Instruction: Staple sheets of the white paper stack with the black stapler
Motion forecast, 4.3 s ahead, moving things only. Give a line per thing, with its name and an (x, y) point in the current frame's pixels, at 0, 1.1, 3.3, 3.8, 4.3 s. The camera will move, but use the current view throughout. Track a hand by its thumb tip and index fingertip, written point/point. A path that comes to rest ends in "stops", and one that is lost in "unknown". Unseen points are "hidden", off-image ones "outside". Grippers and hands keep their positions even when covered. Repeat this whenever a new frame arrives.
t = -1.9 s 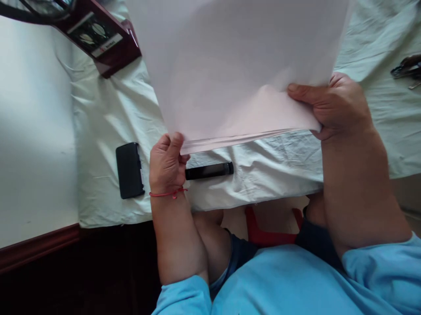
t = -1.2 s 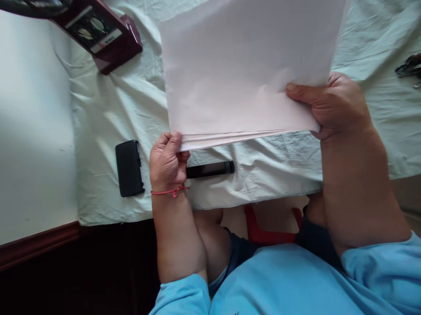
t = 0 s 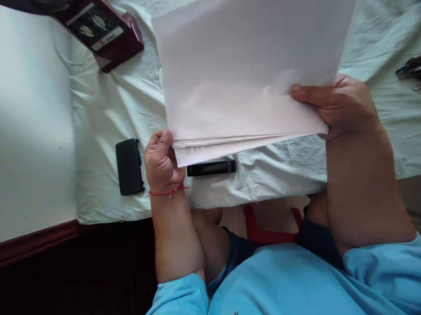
white paper stack: (250, 70) (249, 60) (256, 116) (247, 100) (237, 85)
left hand: (171, 125)/(172, 136) (180, 127)/(179, 138) unknown
right hand: (283, 91)/(292, 81) (290, 86)/(294, 73) (295, 100)/(291, 95) unknown

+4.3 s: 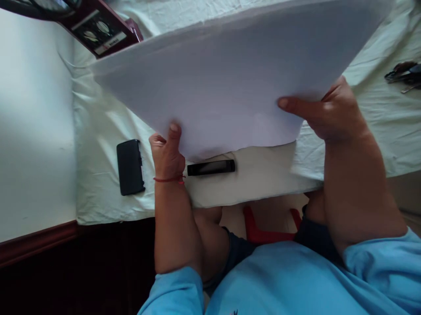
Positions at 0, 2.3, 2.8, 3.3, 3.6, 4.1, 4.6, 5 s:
white paper stack: (237, 88) (189, 78) (243, 85) (246, 95) (243, 77) (269, 91) (284, 97) (279, 98)
black stapler: (211, 167) (211, 167) (211, 167) (211, 167) (211, 167) (211, 167) (211, 165) (206, 158)
left hand: (173, 113)/(178, 110) (169, 119)/(164, 117) (191, 130)/(187, 127) (190, 134)/(187, 132) (186, 127)/(187, 121) (202, 130)/(194, 127) (222, 169)/(220, 158) (214, 157)/(210, 149)

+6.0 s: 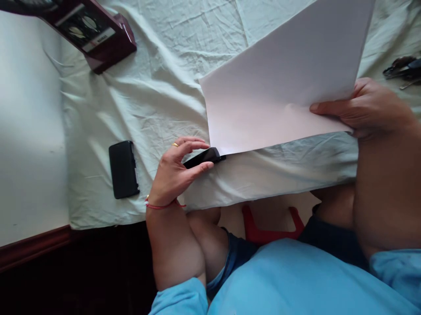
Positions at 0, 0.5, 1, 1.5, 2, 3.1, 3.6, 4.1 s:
white paper stack: (286, 92) (288, 95) (283, 94) (269, 71) (247, 83) (255, 76) stops
black stapler: (203, 159) (200, 160) (202, 160) (209, 172) stops
left hand: (214, 162)/(210, 150) (214, 160)/(212, 151) (218, 161)/(218, 155) (182, 124)/(184, 131) (193, 130)/(183, 149) (188, 123)/(183, 140) (194, 129)/(188, 138) (198, 133)/(191, 132)
right hand: (308, 112)/(312, 107) (309, 113)/(313, 104) (305, 109)/(310, 103) (296, 93)/(302, 82) (278, 95)/(283, 102) (273, 91)/(283, 98) (273, 92)/(284, 102) (275, 89)/(283, 98)

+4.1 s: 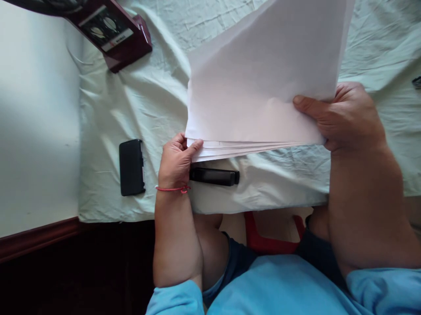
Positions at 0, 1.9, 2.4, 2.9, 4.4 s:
white paper stack: (266, 86) (244, 96) (258, 76) (260, 72) (278, 87)
black stapler: (214, 176) (214, 176) (214, 176) (214, 176) (193, 156)
left hand: (206, 136)/(198, 135) (178, 125)/(179, 129) (196, 134)/(182, 128) (202, 128)/(198, 134) (203, 160)/(199, 151)

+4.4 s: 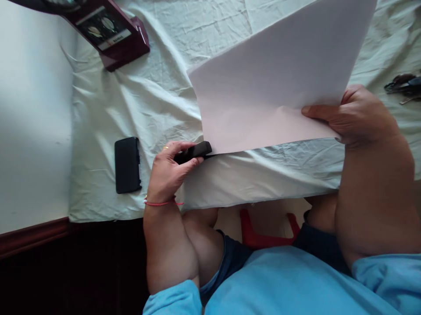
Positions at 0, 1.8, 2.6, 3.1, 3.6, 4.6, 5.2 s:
white paper stack: (276, 88) (279, 75) (275, 88) (269, 85) (270, 86) (271, 69) (271, 69)
black stapler: (192, 153) (211, 167) stops
left hand: (202, 158)/(198, 148) (187, 129)/(187, 135) (204, 136)/(202, 140) (210, 136)/(204, 140) (213, 142)/(207, 140) (207, 124)/(200, 143) (206, 126)/(200, 139)
right hand: (299, 115)/(305, 111) (301, 99)/(312, 92) (297, 108)/(309, 95) (298, 105)/(311, 94) unknown

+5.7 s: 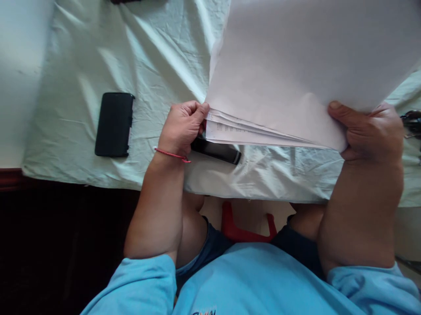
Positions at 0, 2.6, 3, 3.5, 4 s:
white paper stack: (303, 66) (284, 94) (278, 76) (287, 68) (301, 94)
left hand: (215, 100)/(203, 120) (221, 101)/(212, 99) (221, 101)/(205, 98) (221, 106)/(214, 107) (216, 119)/(214, 104)
right hand: (321, 105)/(338, 99) (315, 112)/(337, 100) (313, 118)/(339, 108) (314, 123)/(325, 109) (321, 132)/(328, 117)

